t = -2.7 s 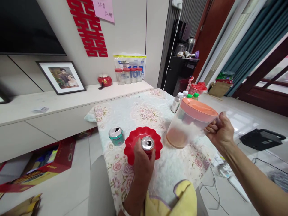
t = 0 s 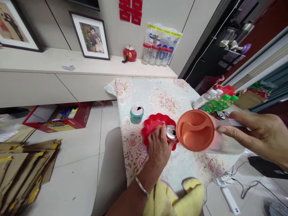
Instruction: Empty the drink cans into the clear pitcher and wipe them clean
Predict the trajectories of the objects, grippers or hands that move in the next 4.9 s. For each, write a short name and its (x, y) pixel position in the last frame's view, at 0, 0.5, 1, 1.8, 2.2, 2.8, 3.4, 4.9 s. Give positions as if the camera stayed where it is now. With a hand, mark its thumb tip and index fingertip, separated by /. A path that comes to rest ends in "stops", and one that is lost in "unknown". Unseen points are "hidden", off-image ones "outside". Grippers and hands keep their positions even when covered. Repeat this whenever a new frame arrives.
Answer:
right hand: (223, 134)/(231, 135) (222, 133)/(227, 131) (218, 132)/(222, 130) (219, 131)/(229, 131) (217, 130)/(230, 131) (219, 131)/(231, 131) (218, 131)/(227, 129) (215, 129)/(232, 131)

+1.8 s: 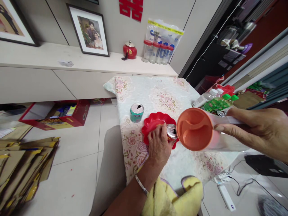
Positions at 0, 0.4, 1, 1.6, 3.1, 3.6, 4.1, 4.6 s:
right hand: (222, 130)/(231, 130) (220, 130)/(232, 130) (222, 130)/(233, 131) (221, 130)/(229, 128) (217, 128)/(234, 131) (216, 128)/(239, 132) (214, 128)/(234, 130) (213, 127)/(228, 130)

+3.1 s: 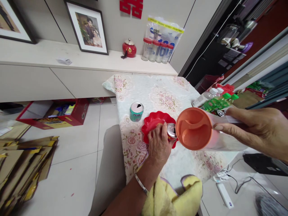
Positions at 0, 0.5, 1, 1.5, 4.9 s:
right hand: (218, 128)/(235, 130) (217, 128)/(240, 131) (215, 127)/(235, 130) (214, 127)/(229, 129) unknown

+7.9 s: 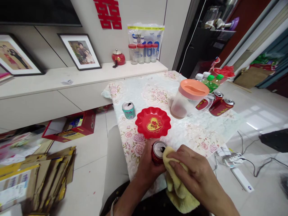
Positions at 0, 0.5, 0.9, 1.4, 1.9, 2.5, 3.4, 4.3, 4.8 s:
red drink can: (159, 153) (161, 155) (159, 151) (165, 159) (157, 154) (167, 166) (167, 155) (163, 155) (160, 154)
yellow cloth: (179, 183) (181, 178) (180, 179) (188, 179) (180, 181) (191, 181) (189, 171) (179, 177) (179, 176)
left hand: (170, 162)/(161, 143) (168, 162)/(162, 143) (170, 161)/(158, 140) (178, 172)/(164, 143) (167, 160)/(152, 141) (177, 172)/(163, 147) (167, 165)/(160, 143) (156, 164)/(152, 142) (165, 166)/(151, 141)
right hand: (171, 161)/(168, 168) (171, 145)/(167, 145) (169, 145)/(164, 144) (175, 145)/(169, 142) (170, 150)/(163, 147) (169, 145)/(163, 146) (177, 150)/(171, 145) (173, 150)/(166, 145) (176, 153)/(170, 146)

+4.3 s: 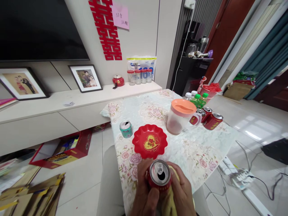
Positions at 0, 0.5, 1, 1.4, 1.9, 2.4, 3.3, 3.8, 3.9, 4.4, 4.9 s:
red drink can: (159, 176) (157, 175) (165, 186) (159, 179) (164, 182) (163, 183) (164, 180) (159, 173) (158, 173) (165, 188) (155, 179)
yellow cloth: (170, 197) (170, 196) (179, 194) (172, 202) (175, 198) (173, 196) (176, 200) (170, 202) (169, 201) (179, 204) (169, 202)
left hand: (152, 187)/(149, 163) (161, 189)/(147, 161) (170, 203)/(160, 167) (159, 192)/(150, 163) (159, 188)/(159, 164) (170, 197)/(153, 167) (165, 202)/(157, 162) (162, 187)/(151, 158) (165, 191)/(154, 158) (176, 214)/(160, 166) (165, 195)/(151, 163)
right hand: (169, 170)/(163, 165) (172, 174)/(166, 166) (176, 166)/(167, 164) (169, 167)/(161, 164) (179, 172)/(171, 165) (174, 167)/(165, 164) (177, 166)/(169, 162) (172, 169)/(166, 162) (173, 173)/(167, 164) (174, 164)/(165, 165) (169, 174)/(162, 167)

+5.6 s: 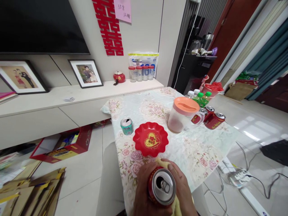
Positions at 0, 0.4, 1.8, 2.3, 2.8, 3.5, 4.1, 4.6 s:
red drink can: (162, 187) (163, 191) (158, 182) (150, 177) (153, 181) (153, 174) (163, 184) (152, 175)
yellow cloth: (176, 204) hidden (179, 204) (173, 203) (174, 206) (165, 205) (178, 206) (168, 203)
left hand: (168, 192)/(155, 166) (169, 196)/(152, 169) (157, 172)/(150, 159) (165, 186)/(144, 160) (164, 187)/(148, 159) (164, 181)/(146, 161) (179, 204)/(159, 166) (163, 184)/(145, 162)

